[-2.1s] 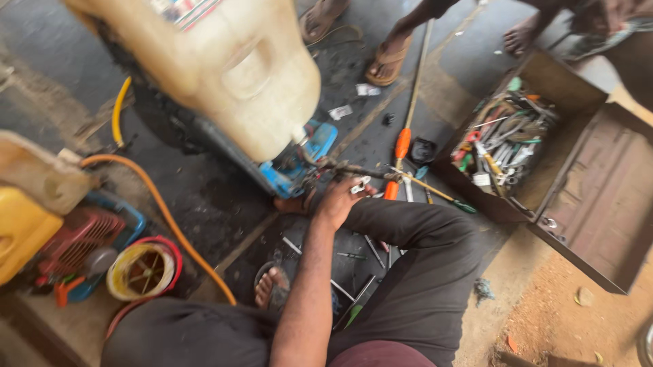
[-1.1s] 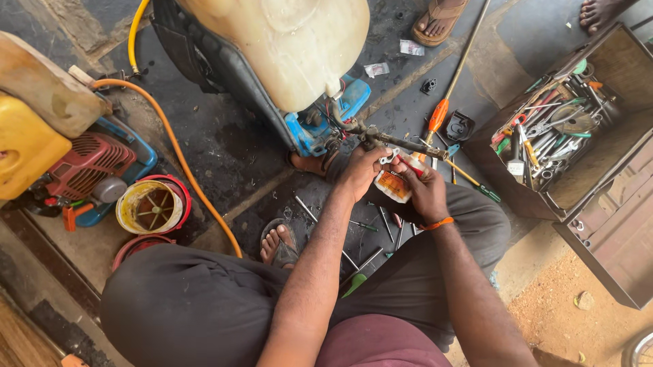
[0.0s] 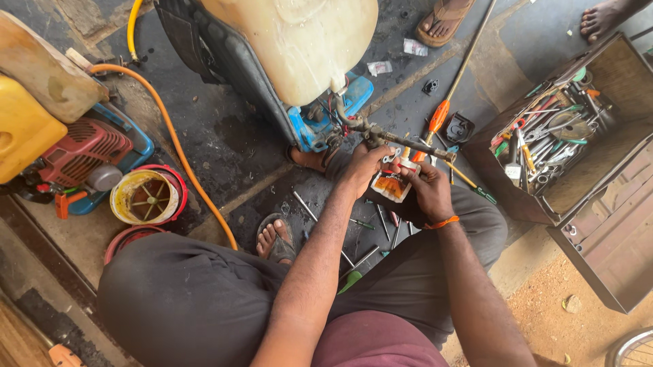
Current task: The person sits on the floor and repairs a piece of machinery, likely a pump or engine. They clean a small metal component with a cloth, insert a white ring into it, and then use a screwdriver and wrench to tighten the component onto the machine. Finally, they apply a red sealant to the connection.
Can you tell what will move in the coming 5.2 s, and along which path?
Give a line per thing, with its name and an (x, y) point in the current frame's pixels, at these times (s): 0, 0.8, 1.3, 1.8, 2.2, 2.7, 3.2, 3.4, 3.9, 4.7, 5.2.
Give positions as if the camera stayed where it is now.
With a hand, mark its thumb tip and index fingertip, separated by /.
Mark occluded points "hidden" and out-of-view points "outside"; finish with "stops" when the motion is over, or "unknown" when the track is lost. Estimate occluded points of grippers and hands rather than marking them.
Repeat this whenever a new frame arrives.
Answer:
right hand: (402, 172)/(403, 170) (399, 168)/(397, 162) (403, 169)/(403, 164) (405, 173)/(403, 166) (402, 176)/(403, 170) (400, 170)/(397, 170) (396, 189)/(395, 182) (396, 181)/(392, 178) (396, 172)/(393, 169) (399, 175)/(400, 172) (398, 176)/(401, 175)

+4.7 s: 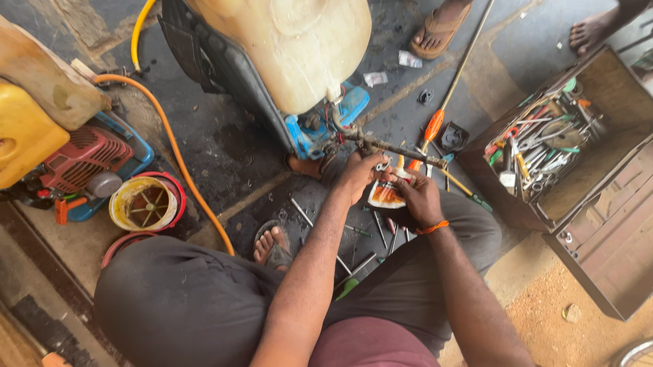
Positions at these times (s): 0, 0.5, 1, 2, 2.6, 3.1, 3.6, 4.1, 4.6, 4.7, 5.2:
small silver metal component: (382, 166) (381, 168) (378, 167) (377, 171) stops
red and white grease pouch: (389, 192) (383, 190) (379, 194) (374, 197) (375, 195) (373, 198) (364, 201) (363, 200) (361, 200) (360, 202) (372, 199)
right hand: (394, 182)/(395, 179) (393, 183)/(396, 182) (393, 183)/(394, 177) (399, 183)/(401, 167) (415, 172)/(420, 152) (417, 166)/(413, 146) (398, 180)/(395, 150) (397, 188)/(395, 153) (390, 180)/(395, 154) (386, 183)/(392, 146) (392, 184)/(395, 150)

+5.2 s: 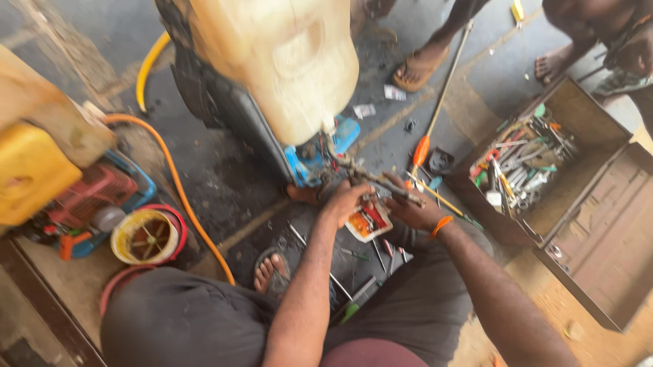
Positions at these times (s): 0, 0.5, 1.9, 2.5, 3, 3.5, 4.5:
red and white grease pouch: (368, 220) (370, 228) (458, 191) (389, 160) stops
left hand: (369, 188)/(369, 186) (372, 193)/(372, 192) (370, 178)/(371, 181) (374, 175)/(376, 178) (375, 176)/(377, 179) (375, 178)/(374, 178) (371, 182)/(371, 183)
right hand: (386, 205)/(387, 174) (392, 214)/(382, 189) (461, 185)/(475, 162) (388, 216)/(386, 182) (380, 213)/(382, 183) (381, 207)/(370, 185) (379, 226)/(370, 194)

